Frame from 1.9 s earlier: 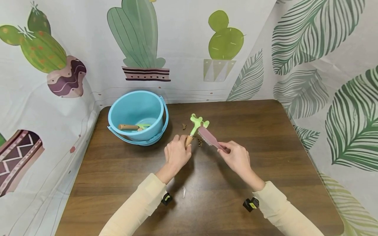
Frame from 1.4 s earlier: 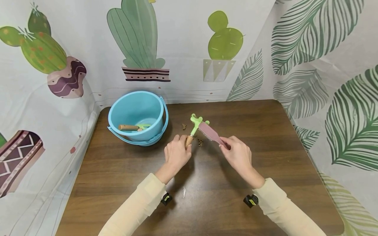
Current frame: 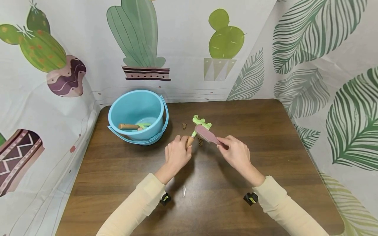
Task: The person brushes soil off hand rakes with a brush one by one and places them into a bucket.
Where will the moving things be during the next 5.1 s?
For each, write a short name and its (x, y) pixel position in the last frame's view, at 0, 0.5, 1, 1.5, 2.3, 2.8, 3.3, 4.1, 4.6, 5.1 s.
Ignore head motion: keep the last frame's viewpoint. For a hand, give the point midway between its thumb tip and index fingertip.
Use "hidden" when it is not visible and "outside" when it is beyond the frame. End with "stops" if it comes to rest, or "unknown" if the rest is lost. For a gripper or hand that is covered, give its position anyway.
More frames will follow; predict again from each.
pink scrubbing brush: (211, 137) (212, 139) (212, 136) (214, 138) (214, 137) (212, 137) (216, 141) (220, 145) (219, 140) (216, 134)
right hand: (219, 143) (222, 144) (222, 142) (222, 144) (223, 142) (221, 143) (224, 147) (230, 150) (229, 146) (226, 140)

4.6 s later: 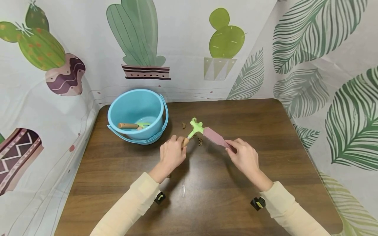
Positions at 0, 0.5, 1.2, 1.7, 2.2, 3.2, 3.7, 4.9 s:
green hand rake with wooden handle: (192, 134) (194, 136) (197, 138) stops
pink scrubbing brush: (219, 140) (216, 134) (211, 133) (211, 133) (211, 133) (210, 136) (209, 133) (213, 134)
right hand: (229, 145) (226, 140) (220, 138) (219, 138) (219, 137) (218, 140) (218, 137) (223, 135)

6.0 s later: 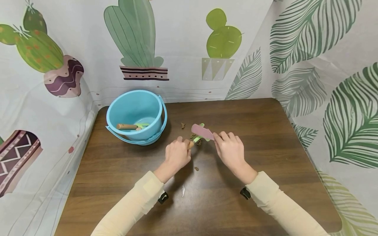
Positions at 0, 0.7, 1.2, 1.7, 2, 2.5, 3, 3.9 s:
pink scrubbing brush: (208, 134) (209, 135) (213, 134) (218, 131) (212, 133) (208, 135) (209, 135) (213, 138)
right hand: (217, 136) (218, 137) (222, 135) (228, 132) (222, 134) (217, 137) (217, 138) (222, 142)

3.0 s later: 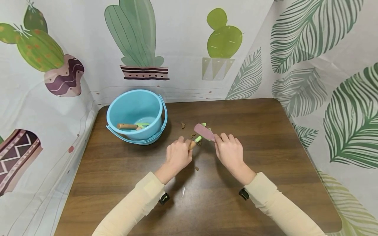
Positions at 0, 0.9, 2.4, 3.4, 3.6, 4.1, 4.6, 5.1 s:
pink scrubbing brush: (210, 135) (213, 138) (215, 134) (212, 137) (213, 137) (217, 138) (221, 138) (215, 139)
right hand: (218, 138) (222, 142) (225, 137) (222, 138) (222, 138) (227, 137) (231, 138) (226, 141)

